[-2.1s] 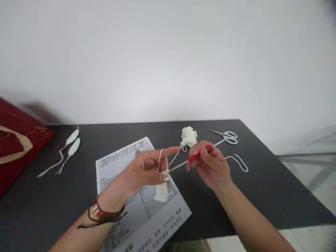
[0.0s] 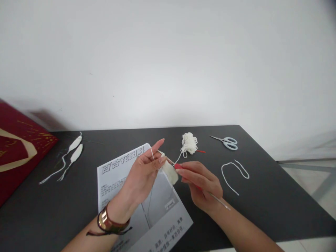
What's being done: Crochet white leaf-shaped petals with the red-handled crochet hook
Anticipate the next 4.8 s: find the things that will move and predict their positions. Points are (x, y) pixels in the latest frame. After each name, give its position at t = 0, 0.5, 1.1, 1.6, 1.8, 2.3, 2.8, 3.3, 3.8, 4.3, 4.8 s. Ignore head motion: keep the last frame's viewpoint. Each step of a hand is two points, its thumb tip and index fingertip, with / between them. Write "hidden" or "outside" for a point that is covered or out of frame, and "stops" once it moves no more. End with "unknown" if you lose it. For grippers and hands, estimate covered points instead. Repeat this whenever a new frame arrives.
red-handled crochet hook: (188, 174) (187, 179) (201, 171) (203, 168) (205, 170) (193, 159) (189, 155) (192, 162) (189, 156) (193, 156) (195, 157)
white crocheted petal: (170, 173) (166, 163) (161, 175) (153, 187) (151, 191) (165, 178) (171, 170) (173, 172) (171, 173) (169, 179) (168, 179)
left hand: (165, 157)/(163, 140) (166, 158)/(160, 136) (164, 163)/(167, 158) (161, 174)/(170, 156) (160, 178)/(172, 161) (168, 174)/(174, 158) (172, 163)/(172, 148) (172, 160)/(163, 139) (173, 163)/(167, 140) (170, 165)/(173, 160) (168, 164)/(173, 160)
right hand: (185, 177)/(179, 171) (186, 181)/(179, 174) (194, 171)/(189, 169) (200, 169)/(194, 168) (202, 171)/(195, 170) (194, 153)/(187, 157) (190, 151)/(185, 154) (188, 160)/(184, 156) (192, 152)/(185, 153) (195, 151)/(190, 155) (197, 150)/(192, 155)

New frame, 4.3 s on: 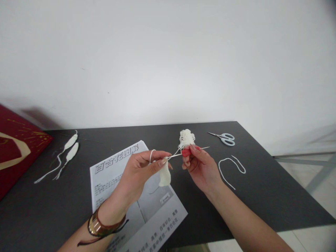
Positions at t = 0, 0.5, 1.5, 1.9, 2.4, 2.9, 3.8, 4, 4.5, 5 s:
red-handled crochet hook: (190, 151) (192, 152) (196, 152) (196, 152) (192, 152) (188, 153) (191, 160) (194, 159) (196, 159) (198, 161)
white crocheted petal: (165, 174) (165, 175) (164, 175) (165, 176) (166, 166) (170, 168) (160, 184) (158, 185) (150, 191) (143, 195)
left hand: (166, 160)/(169, 156) (165, 159)/(169, 156) (164, 159)/(168, 155) (164, 160)/(169, 155) (168, 159)/(168, 146) (170, 160)/(162, 137) (165, 169)/(170, 146) (161, 171)/(169, 146) (155, 175)/(170, 151) (152, 180)/(172, 156)
right hand: (191, 146)/(187, 150) (194, 145)/(189, 150) (197, 146)/(192, 150) (196, 147)/(191, 150) (191, 148)/(185, 149) (188, 149)/(182, 150) (191, 161)/(186, 158) (195, 160)/(189, 158) (198, 158)/(192, 159) (198, 161)/(192, 162)

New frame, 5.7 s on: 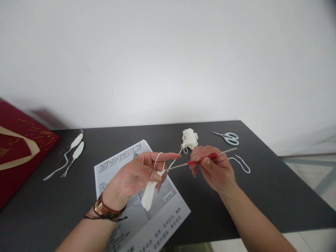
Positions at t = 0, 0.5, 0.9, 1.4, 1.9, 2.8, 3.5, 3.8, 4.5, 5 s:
red-handled crochet hook: (202, 160) (203, 162) (199, 157) (190, 152) (189, 152) (188, 153) (191, 153) (198, 155) (205, 162) (199, 180)
white crocheted petal: (150, 193) (146, 194) (155, 189) (171, 176) (172, 173) (174, 178) (170, 183) (169, 184) (167, 181) (165, 174)
left hand: (158, 179)/(177, 156) (155, 180)/(178, 160) (163, 179)/(176, 160) (176, 165)/(176, 144) (176, 165)/(175, 144) (177, 167)/(177, 146) (177, 171)/(177, 151) (176, 173)/(177, 159) (173, 170)/(177, 158) (169, 162)/(162, 166)
right hand: (204, 159)/(198, 160) (205, 164)/(198, 165) (202, 153)/(197, 157) (190, 148)/(184, 150) (190, 146)/(184, 150) (190, 146)/(184, 150) (193, 147)/(188, 153) (200, 150)/(195, 155) (198, 163)/(194, 163) (187, 178)/(181, 176)

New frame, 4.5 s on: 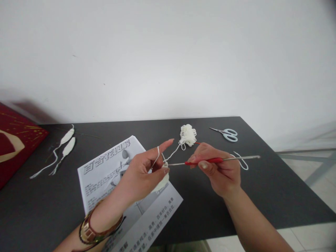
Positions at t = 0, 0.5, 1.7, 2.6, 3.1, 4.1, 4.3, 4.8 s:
red-handled crochet hook: (206, 161) (198, 181) (193, 185) (191, 150) (192, 165) (202, 161) stops
white crocheted petal: (163, 181) (161, 174) (161, 158) (169, 170) (169, 167) (154, 192) (150, 197) (151, 202)
left hand: (169, 168)/(174, 156) (166, 160)/(158, 165) (164, 155)/(156, 128) (173, 162)/(173, 152) (171, 155)/(163, 137) (161, 181)/(170, 159) (159, 186)/(172, 164) (159, 199)/(172, 179)
right hand: (198, 162)/(193, 162) (185, 179)/(178, 176) (188, 181)/(176, 176) (192, 143)/(185, 148) (183, 166)/(177, 159) (202, 162)/(195, 160) (203, 164)/(196, 164) (204, 159)/(198, 162)

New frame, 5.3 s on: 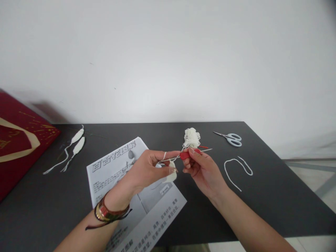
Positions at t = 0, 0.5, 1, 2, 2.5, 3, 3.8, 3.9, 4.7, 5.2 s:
red-handled crochet hook: (189, 154) (188, 154) (188, 154) (179, 138) (174, 138) (178, 136) (178, 139) (178, 140) (172, 144) (177, 140)
white crocheted petal: (171, 174) (173, 169) (172, 175) (157, 155) (151, 153) (149, 153) (152, 154) (155, 155) (142, 159) (145, 152)
left hand: (177, 169)/(180, 153) (178, 165)/(181, 152) (178, 168)/(180, 150) (164, 149)/(172, 135) (160, 143)/(167, 134) (163, 142)/(172, 135) (163, 151)/(171, 134) (163, 148)/(170, 134) (154, 155)/(166, 147) (156, 148)/(163, 145)
right hand: (190, 148)/(185, 152) (189, 148)/(184, 152) (188, 150)/(184, 152) (178, 135)/(176, 134) (175, 135)/(173, 134) (180, 134)/(178, 133) (180, 137)/(178, 134) (180, 137)/(177, 135) (173, 141)/(171, 139) (179, 138)/(177, 135)

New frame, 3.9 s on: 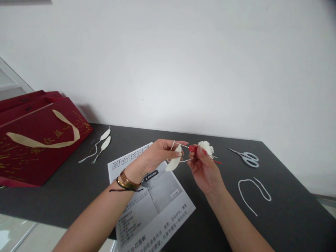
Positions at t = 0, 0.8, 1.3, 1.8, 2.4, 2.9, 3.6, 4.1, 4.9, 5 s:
red-handled crochet hook: (196, 150) (189, 153) (194, 150) (194, 151) (194, 151) (198, 149) (199, 152) (199, 154) (198, 158) (199, 157)
white crocheted petal: (175, 161) (163, 162) (167, 157) (169, 160) (169, 157) (178, 161) (181, 172) (185, 173) (186, 181) (186, 180)
left hand: (184, 155)/(189, 144) (174, 161)/(184, 155) (177, 154)/(182, 153) (177, 158)/(190, 147) (179, 158)/(194, 145) (194, 153)/(197, 154) (193, 163)/(191, 142) (194, 161)/(197, 152) (198, 168)/(200, 150) (199, 168)/(199, 150)
right hand: (198, 148)/(195, 146) (191, 150)/(188, 149) (196, 149)/(194, 146) (196, 150)/(193, 147) (197, 150)/(194, 147) (202, 147)/(197, 146) (202, 147)/(197, 148) (203, 147)/(198, 150) (200, 149)/(199, 155) (201, 149)/(200, 155)

